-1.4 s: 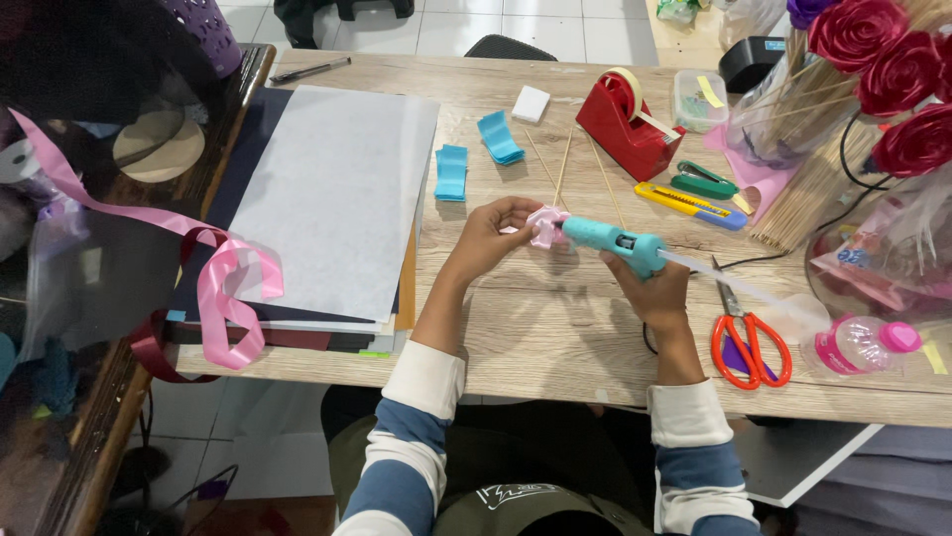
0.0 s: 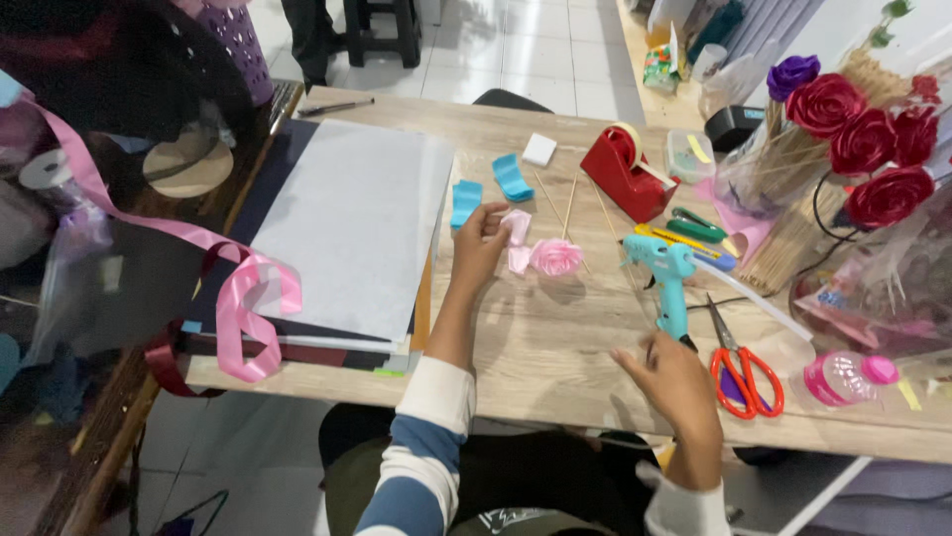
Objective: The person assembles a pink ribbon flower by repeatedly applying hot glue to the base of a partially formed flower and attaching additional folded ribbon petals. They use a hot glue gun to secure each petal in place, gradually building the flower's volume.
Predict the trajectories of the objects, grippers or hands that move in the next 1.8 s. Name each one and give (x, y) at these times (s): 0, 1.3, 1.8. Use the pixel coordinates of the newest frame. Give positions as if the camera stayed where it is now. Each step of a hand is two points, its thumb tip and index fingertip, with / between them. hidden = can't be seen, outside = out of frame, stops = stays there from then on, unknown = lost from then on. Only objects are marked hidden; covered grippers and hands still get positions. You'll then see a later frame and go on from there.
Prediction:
folded pink ribbon petal: (516, 232) (531, 233) (537, 239)
pink ribbon flower on a stick: (556, 258) (570, 237) (563, 242)
left hand: (507, 226)/(504, 207) (530, 240)/(526, 216) (539, 242)/(539, 221)
right hand: (612, 357)/(643, 352) (569, 239)/(579, 235) (563, 244)/(571, 237)

